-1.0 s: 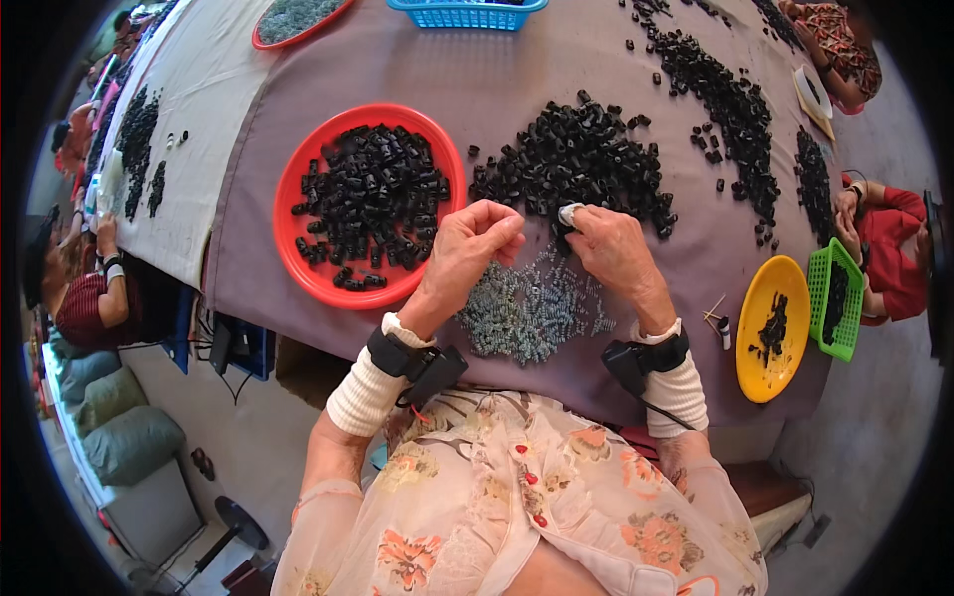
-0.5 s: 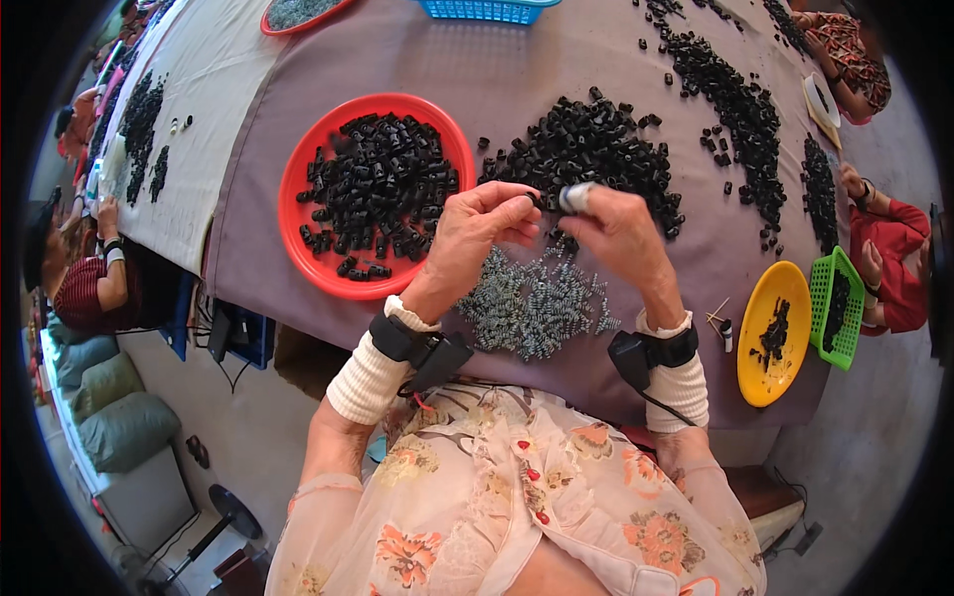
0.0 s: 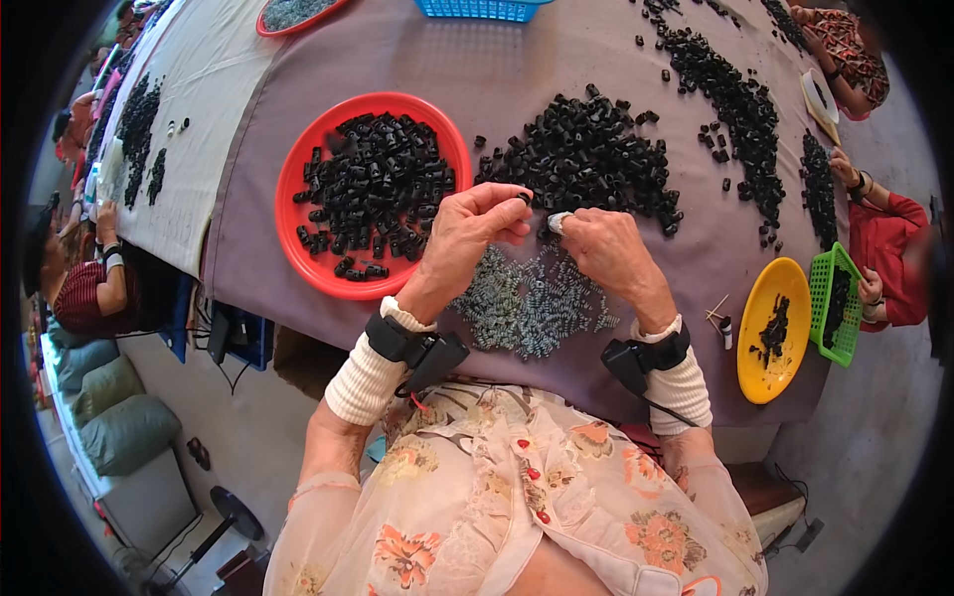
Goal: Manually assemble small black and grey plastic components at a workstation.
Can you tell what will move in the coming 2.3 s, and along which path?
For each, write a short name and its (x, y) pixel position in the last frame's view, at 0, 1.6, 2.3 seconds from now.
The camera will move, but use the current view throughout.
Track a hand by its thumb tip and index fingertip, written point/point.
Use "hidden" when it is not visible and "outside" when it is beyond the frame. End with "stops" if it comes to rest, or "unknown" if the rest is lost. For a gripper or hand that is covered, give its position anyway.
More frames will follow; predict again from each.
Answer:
small black plastic component: (526, 198) (541, 200) (523, 178)
left hand: (516, 201)/(526, 194) (536, 211)/(543, 190) (516, 193)/(524, 171)
right hand: (566, 239)/(566, 230) (564, 200)/(564, 184) (543, 181)/(545, 160)

